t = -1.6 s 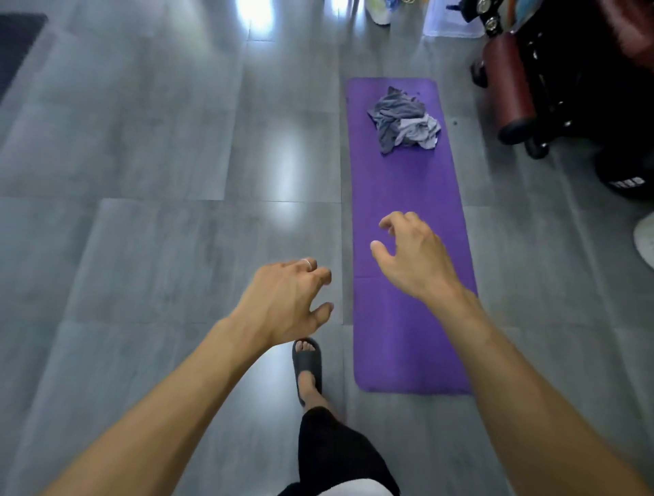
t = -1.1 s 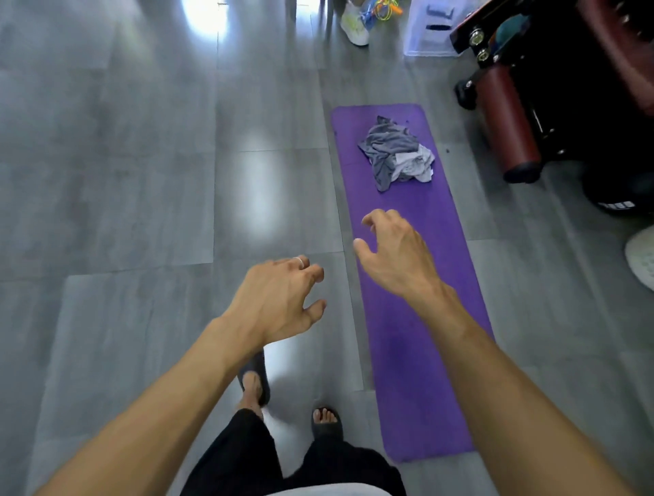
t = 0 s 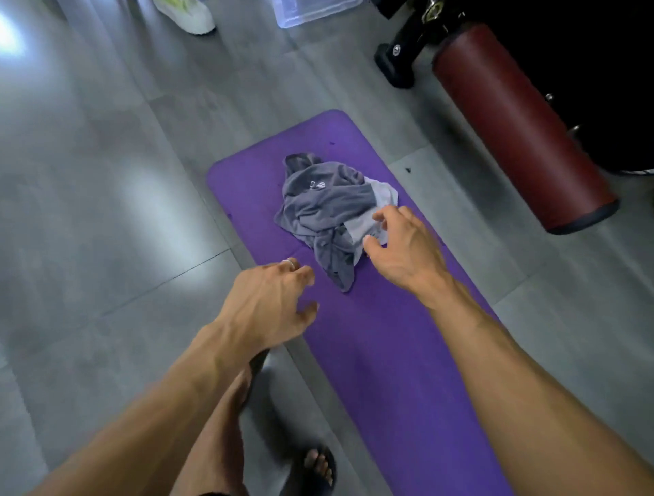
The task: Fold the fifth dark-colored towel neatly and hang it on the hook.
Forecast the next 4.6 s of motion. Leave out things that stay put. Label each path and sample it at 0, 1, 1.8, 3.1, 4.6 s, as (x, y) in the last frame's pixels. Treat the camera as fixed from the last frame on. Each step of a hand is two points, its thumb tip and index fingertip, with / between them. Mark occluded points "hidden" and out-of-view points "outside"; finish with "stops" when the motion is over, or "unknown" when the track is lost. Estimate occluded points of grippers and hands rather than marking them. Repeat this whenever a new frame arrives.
dark gray towel with white logo: (327, 210) (356, 225) (441, 397) (450, 423) (468, 432)
left hand: (321, 298)/(315, 275) (352, 213)/(351, 200) (438, 394)/(447, 381) outside (432, 372)/(432, 345)
right hand: (369, 233)/(375, 217) (385, 211)/(395, 216) (482, 437)/(489, 437) outside (494, 437)/(503, 430)

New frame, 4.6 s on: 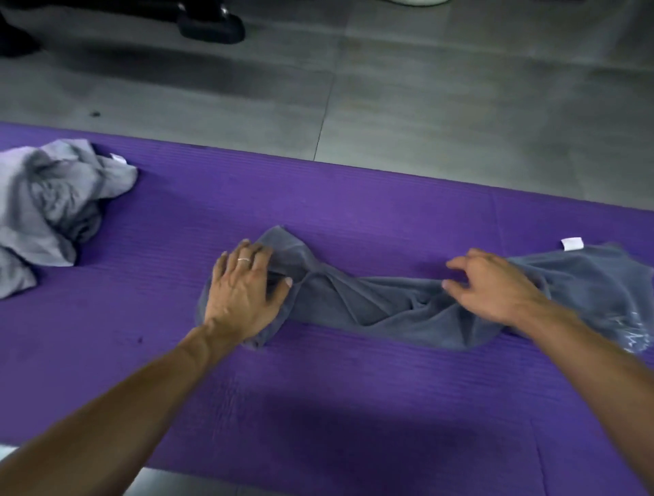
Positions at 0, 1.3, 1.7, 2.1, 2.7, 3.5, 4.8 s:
dark gray towel with white logo: (419, 310) (398, 311) (359, 296) (296, 306) (292, 296) (370, 313) (347, 270)
left hand: (291, 285)/(266, 254) (286, 304)/(281, 282) (250, 331)/(242, 336) (152, 335)/(142, 364) (195, 291)/(189, 272) (352, 279)/(351, 271) (367, 332)/(367, 321)
right hand: (442, 279)/(445, 261) (300, 204)/(292, 208) (324, 173)/(316, 178) (240, 200)/(250, 208) (243, 229)/(249, 225) (422, 311)/(426, 303) (463, 321)/(456, 316)

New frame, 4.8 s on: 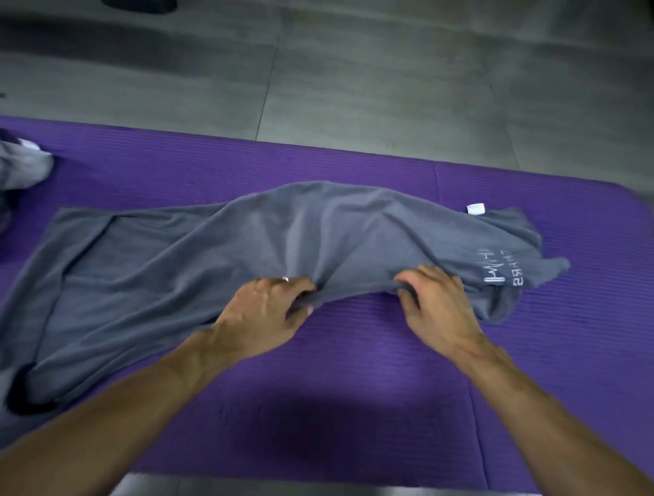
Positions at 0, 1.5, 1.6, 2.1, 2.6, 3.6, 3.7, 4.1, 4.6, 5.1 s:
dark gray towel with white logo: (286, 251) (404, 272) (419, 270) (469, 275) (458, 324) (485, 301) (500, 309) (513, 327) (530, 329) (530, 329)
left hand: (307, 310)/(308, 300) (578, 349)/(586, 328) (583, 345)/(614, 322) (601, 356)/(610, 329) (520, 267)/(513, 240) (524, 211)/(520, 196) (556, 237)/(564, 218) (591, 270)/(592, 268) (602, 299)/(604, 270) (601, 311)/(607, 275)
right hand: (402, 293)/(396, 289) (610, 393)/(609, 392) (592, 380)/(599, 386) (653, 422)/outside (564, 258)/(569, 258) (591, 222)/(595, 220) (608, 257)/(611, 253) (640, 378)/(646, 382) (633, 329)/(639, 322) outside

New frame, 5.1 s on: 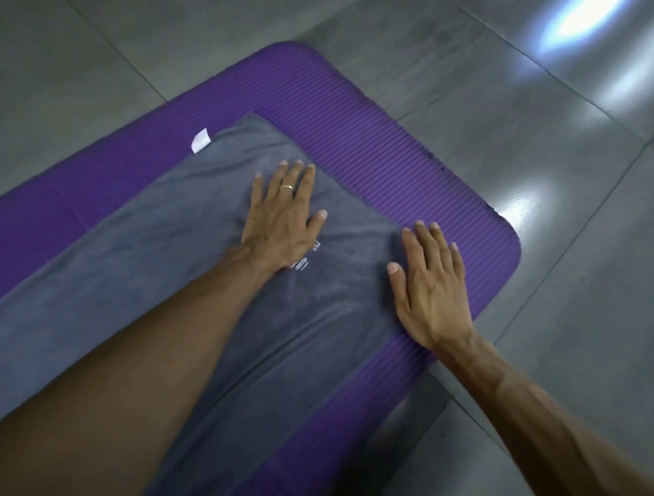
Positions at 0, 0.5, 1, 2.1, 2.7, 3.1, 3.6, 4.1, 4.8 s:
dark gray towel with white logo: (174, 266) (94, 412) (35, 460) (61, 431) (61, 459) (63, 448) (9, 445) (19, 461) outside
left hand: (321, 211)/(305, 168) (282, 441)/(270, 422) outside outside outside outside outside outside outside
right hand: (391, 262)/(404, 231) (340, 397)/(332, 372) (232, 489)/(229, 463) outside outside outside outside outside outside

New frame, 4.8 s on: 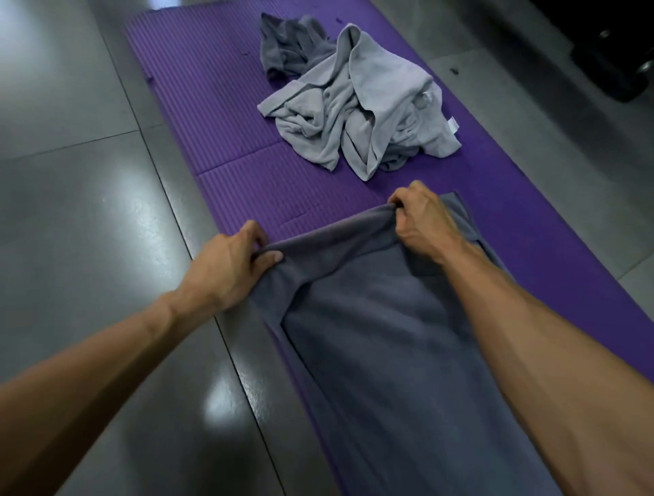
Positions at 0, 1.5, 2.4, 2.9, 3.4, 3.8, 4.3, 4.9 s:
dark gray towel with white logo: (414, 389) (421, 367) (436, 426) stops
left hand: (281, 251)/(263, 243) (299, 231)/(283, 240) (332, 291)/(325, 252) (483, 309)/(482, 259) (492, 322)/(512, 281) (623, 462)/(614, 399) outside outside
right hand: (401, 209)/(392, 201) (464, 187)/(462, 191) (443, 190)/(454, 169) (558, 335)/(565, 314) (605, 427)/(618, 408) outside outside outside

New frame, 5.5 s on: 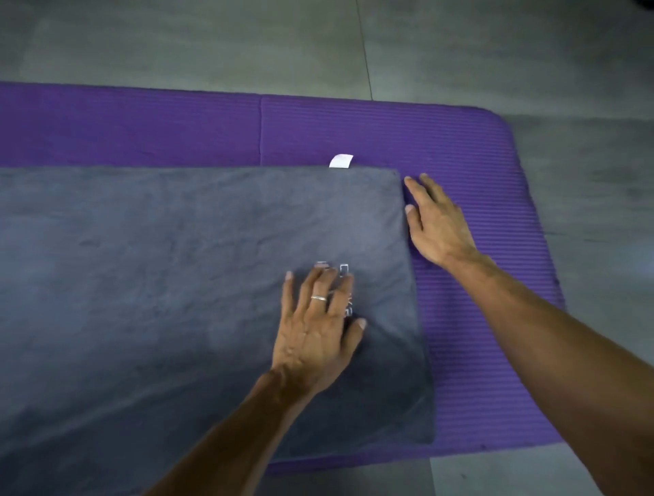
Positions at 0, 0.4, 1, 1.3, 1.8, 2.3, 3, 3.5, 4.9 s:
dark gray towel with white logo: (153, 307) (171, 303) (99, 317) (60, 297) (59, 308) outside outside outside outside
left hand: (360, 319)/(345, 276) (423, 337)/(411, 336) (239, 340)/(242, 302) (78, 330)/(86, 332) outside outside outside outside outside
right hand: (409, 207)/(409, 178) (428, 268)/(420, 229) (319, 206)/(322, 203) (184, 173)/(192, 169) outside outside outside outside outside

